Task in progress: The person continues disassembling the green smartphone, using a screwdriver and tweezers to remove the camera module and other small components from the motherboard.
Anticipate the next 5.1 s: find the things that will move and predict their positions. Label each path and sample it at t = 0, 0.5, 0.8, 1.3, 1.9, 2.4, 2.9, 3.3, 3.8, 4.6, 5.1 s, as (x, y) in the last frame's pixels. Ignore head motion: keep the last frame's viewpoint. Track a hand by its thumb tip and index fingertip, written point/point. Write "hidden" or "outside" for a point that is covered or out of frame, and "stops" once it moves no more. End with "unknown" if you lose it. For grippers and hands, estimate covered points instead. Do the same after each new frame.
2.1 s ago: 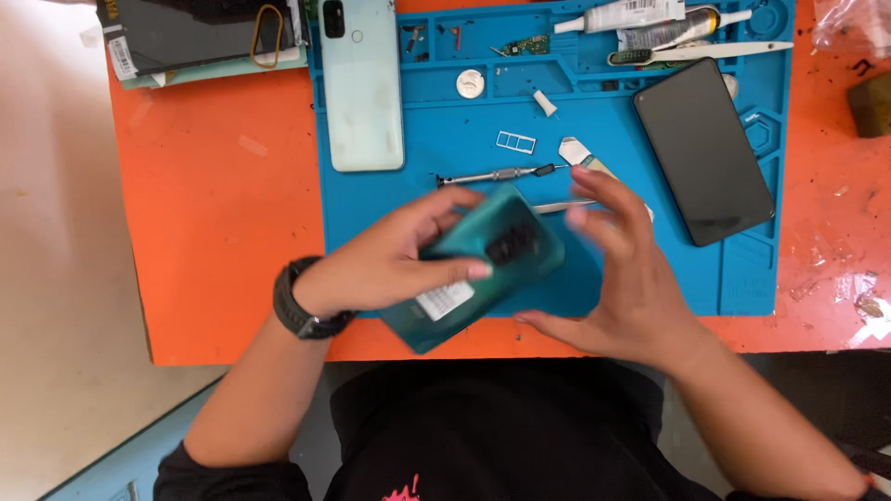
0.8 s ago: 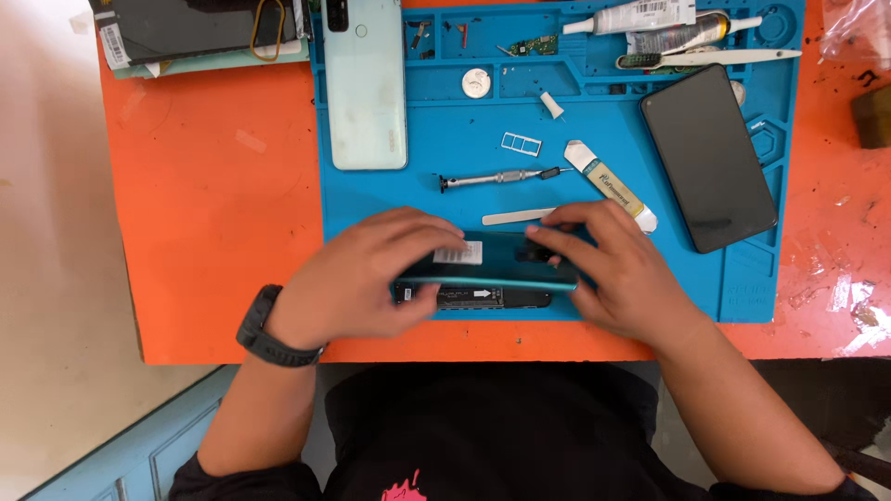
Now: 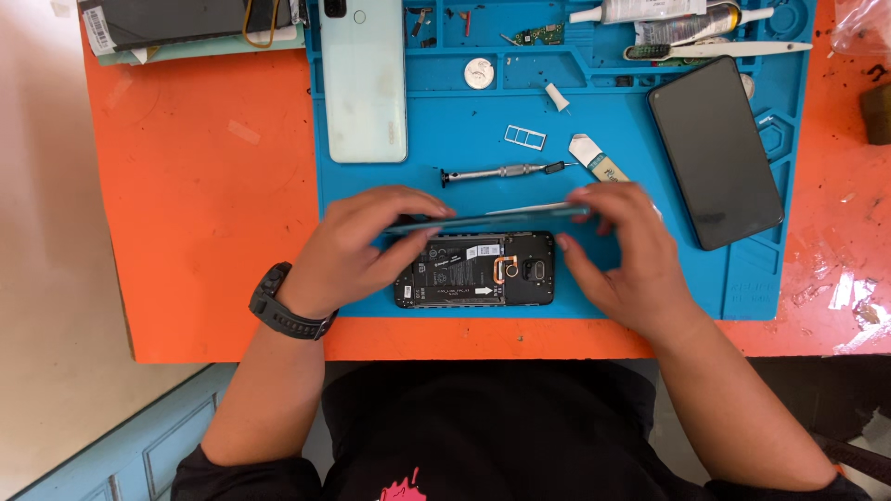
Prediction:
green phone back cover: (487, 220) (435, 117) (417, 103) (419, 111) (427, 122) stops
silver precision screwdriver: (503, 171) (503, 171) (503, 171) (503, 171) (492, 175) (625, 215) (600, 219) (589, 232) (586, 236) (567, 235) (556, 235)
left hand: (426, 225)/(443, 211) (398, 124)/(392, 93) (384, 80)/(373, 49) (374, 89)/(367, 64) (459, 182)/(435, 162) (504, 311)/(516, 258) stops
right hand: (568, 233)/(576, 198) (565, 229)/(565, 203) (572, 220)/(574, 199) (550, 212)/(548, 182) (536, 172)/(506, 155) (591, 240)/(670, 185) (567, 238)/(619, 205) (562, 256)/(595, 229) (560, 253)/(569, 214) (552, 262)/(586, 249) (544, 246)/(600, 241)

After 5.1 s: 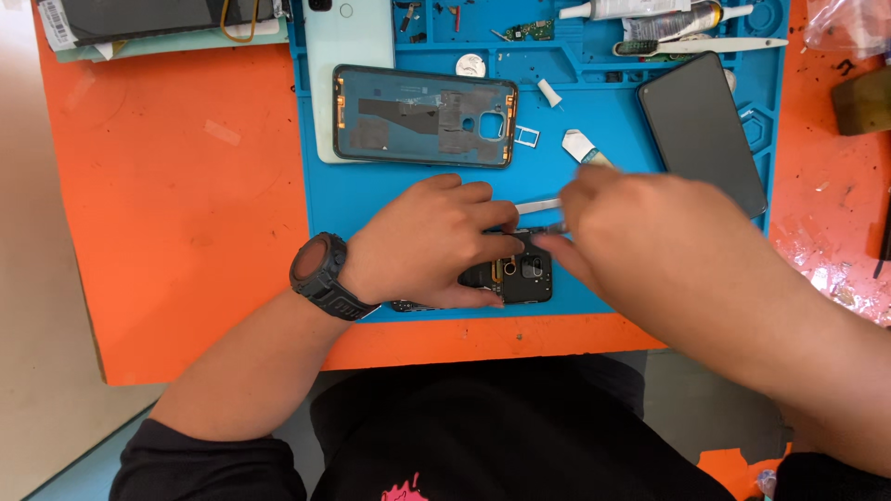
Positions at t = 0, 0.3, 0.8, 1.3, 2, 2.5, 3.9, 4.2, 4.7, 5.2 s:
silver precision screwdriver: (557, 228) (554, 228) (561, 225) hidden hidden (591, 223) (643, 240) (640, 243) hidden hidden
left hand: (499, 305)/(515, 250) (503, 307)/(508, 250) (508, 283)/(492, 231) (507, 295)/(496, 230) (508, 298)/(500, 229) (515, 257)/(502, 226) (498, 234)/(497, 223) (509, 272)/(508, 241) (511, 281)/(505, 244) (507, 283)/(499, 242)
right hand: (545, 240)/(600, 232) (648, 234)/(603, 242) (548, 249)/(614, 230) (619, 237)/(565, 230) (602, 228)/(559, 221) (580, 242)/(582, 228) (614, 243)/(627, 244) (605, 246)/(620, 247) (619, 253)/(601, 270) (592, 248)/(603, 254)

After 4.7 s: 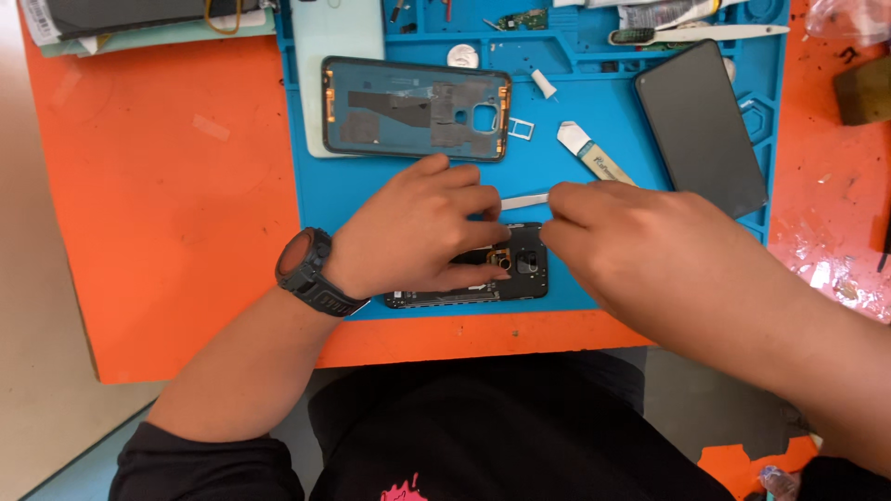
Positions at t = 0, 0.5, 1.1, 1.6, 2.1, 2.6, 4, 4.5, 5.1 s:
silver precision screwdriver: hidden hidden (595, 208) (601, 220) (623, 193) (637, 214) (560, 225) (573, 219) (560, 223)
left hand: (505, 276)/(498, 238) (501, 278)/(493, 237) (498, 279)/(492, 237) (508, 269)/(502, 229) (507, 211)/(506, 203) (509, 270)/(525, 235) (504, 280)/(519, 228) (492, 271)/(499, 199) (497, 277)/(494, 206)
right hand: (614, 247)/(595, 264) (586, 242)/(597, 248) (588, 221)/(630, 207) (581, 232)/(628, 225) (588, 201)/(606, 196) (611, 217)/(631, 218) (664, 236)/(610, 237) (579, 230)/(640, 230) (667, 225)/(607, 223)

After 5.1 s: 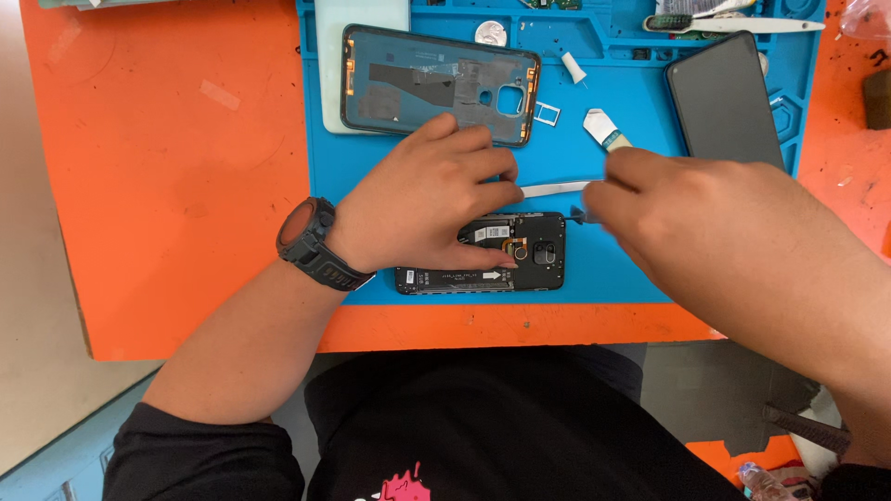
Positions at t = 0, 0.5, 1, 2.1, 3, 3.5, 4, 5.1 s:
silver precision screwdriver: (582, 216) (583, 218) (583, 220) (659, 215) (673, 233) (661, 244) (590, 239) hidden
left hand: (514, 268)/(515, 195) (511, 266)/(509, 199) (514, 268)/(511, 200) (530, 230)/(527, 195) (474, 184)/(490, 171) (522, 261)/(520, 229) (521, 272)/(521, 230) (522, 276)/(521, 231)
right hand: (694, 222)/(632, 217) (660, 238)/(596, 215) (593, 245)/(595, 204) (634, 233)/(631, 226) (636, 240)/(653, 239) (625, 250)/(645, 252) (611, 264)/(614, 261) (661, 270)/(555, 236)

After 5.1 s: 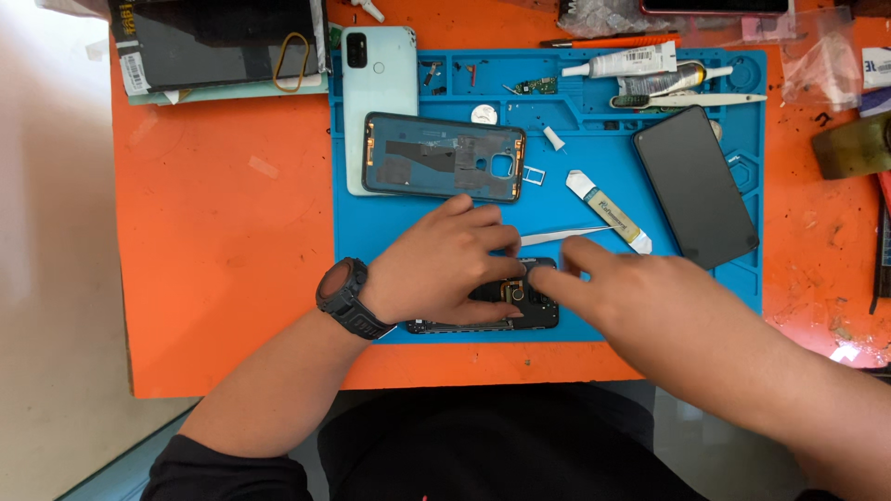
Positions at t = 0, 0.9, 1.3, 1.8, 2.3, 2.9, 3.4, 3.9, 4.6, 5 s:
silver precision screwdriver: hidden hidden hidden (574, 278) (578, 280) (621, 273) (603, 286) hidden hidden hidden
left hand: (518, 315)/(516, 275) (517, 316)/(519, 271) (518, 314)/(518, 273) (520, 314)/(517, 271) (521, 302)/(515, 268) (528, 262)/(526, 255) (502, 245)/(502, 227) (511, 258)/(505, 245) stops
right hand: (642, 307)/(544, 278) (651, 299)/(562, 271) (660, 299)/(567, 275) (584, 297)/(580, 261) (602, 295)/(590, 283) (599, 293)/(604, 278) (586, 300)/(586, 289) (609, 301)/(558, 299) (600, 290)/(544, 283) (606, 284)/(542, 261)

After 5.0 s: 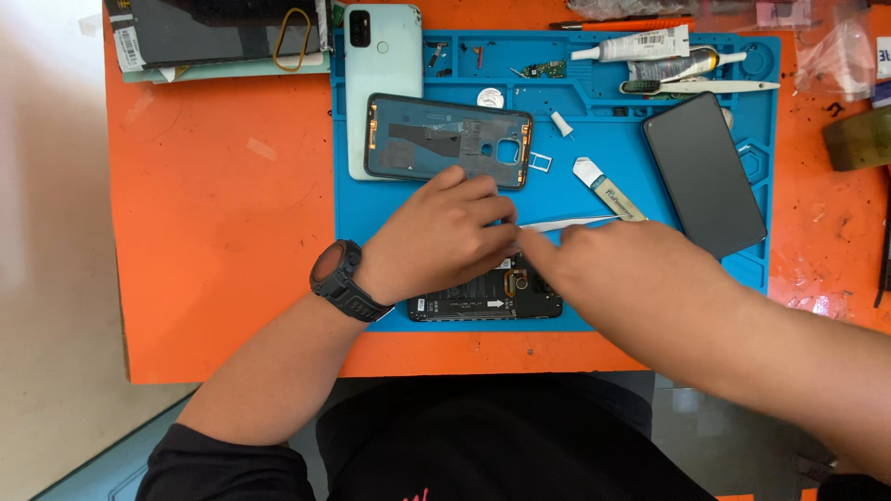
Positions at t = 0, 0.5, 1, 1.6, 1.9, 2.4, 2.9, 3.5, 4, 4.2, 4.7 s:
silver precision screwdriver: hidden hidden hidden hidden hidden (614, 254) (638, 243) (681, 243) (629, 278) (626, 281) (605, 307)
left hand: (516, 246)/(506, 235) (517, 244)/(504, 243) (518, 248)/(497, 244) (517, 246)/(507, 239) (516, 254)/(515, 240) (527, 271)/(528, 247) (493, 223)/(492, 211) (527, 312)/(537, 242) (514, 326)/(536, 271) stops
right hand: (612, 274)/(547, 251) (609, 274)/(514, 247) (607, 271)/(526, 248) (620, 278)/(526, 247) (652, 277)/(551, 261) (594, 275)/(589, 256) (632, 252)/(629, 252) (667, 246)/(659, 230) (611, 291)/(689, 287) (605, 296)/(683, 288) (578, 315)/(638, 316)

